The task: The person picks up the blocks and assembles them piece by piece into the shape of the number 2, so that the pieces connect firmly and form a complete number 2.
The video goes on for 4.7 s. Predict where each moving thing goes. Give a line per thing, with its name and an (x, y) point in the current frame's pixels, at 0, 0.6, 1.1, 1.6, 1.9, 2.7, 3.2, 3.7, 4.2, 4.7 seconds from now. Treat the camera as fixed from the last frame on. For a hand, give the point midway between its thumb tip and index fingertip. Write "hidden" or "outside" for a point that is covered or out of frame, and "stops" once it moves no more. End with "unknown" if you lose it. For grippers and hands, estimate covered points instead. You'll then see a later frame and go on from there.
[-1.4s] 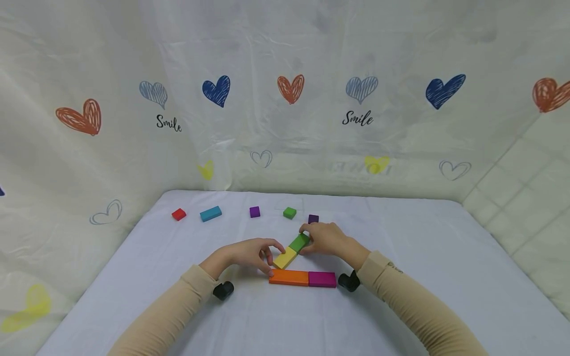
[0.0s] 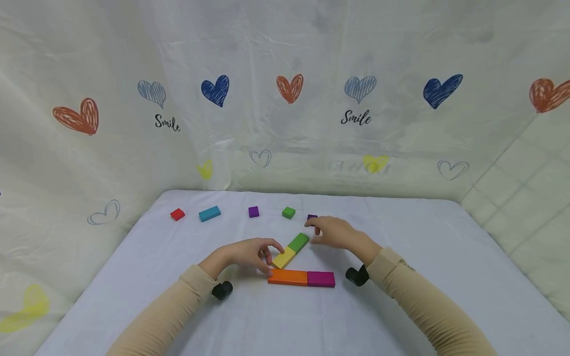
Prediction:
right hand: (316, 237) (322, 227) (321, 223) (322, 221) (321, 221) (319, 221) (319, 221) (319, 222) stops

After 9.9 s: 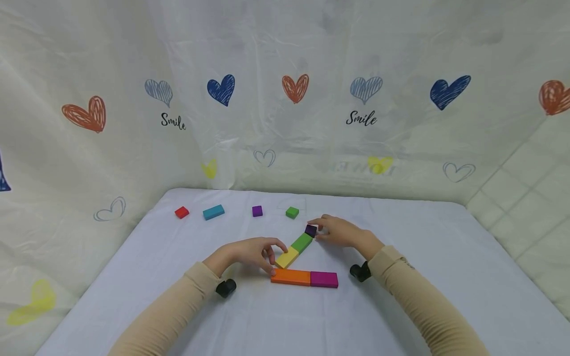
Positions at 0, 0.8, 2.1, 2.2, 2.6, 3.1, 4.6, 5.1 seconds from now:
small green block: (292, 213) (292, 213) (292, 212) (292, 212) (291, 213) (293, 211) (306, 216) (308, 216)
right hand: (319, 234) (316, 215) (302, 210) (302, 210) (302, 212) (304, 211) (318, 216) (320, 217)

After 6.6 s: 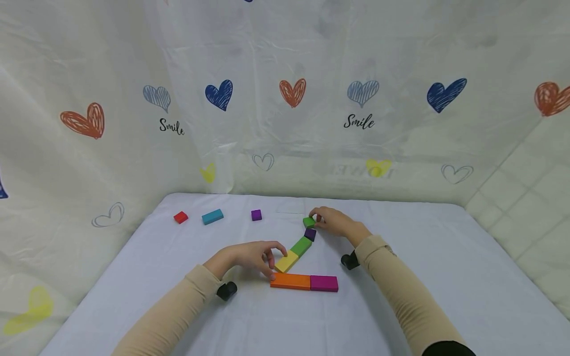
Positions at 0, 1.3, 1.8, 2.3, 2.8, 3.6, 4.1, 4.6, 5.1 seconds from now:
right hand: (320, 222) (320, 224) (319, 224) (321, 223) (319, 232) (318, 238) stops

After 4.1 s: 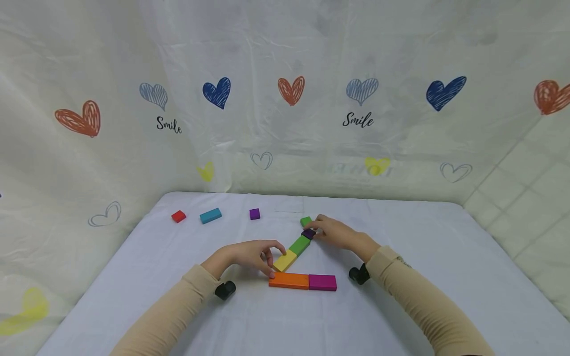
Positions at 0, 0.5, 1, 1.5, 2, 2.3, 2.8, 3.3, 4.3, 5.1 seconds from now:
right hand: (318, 236) (317, 236) (315, 237) (317, 235) (319, 236) (319, 235) (319, 235) (321, 234) (319, 258) (313, 266)

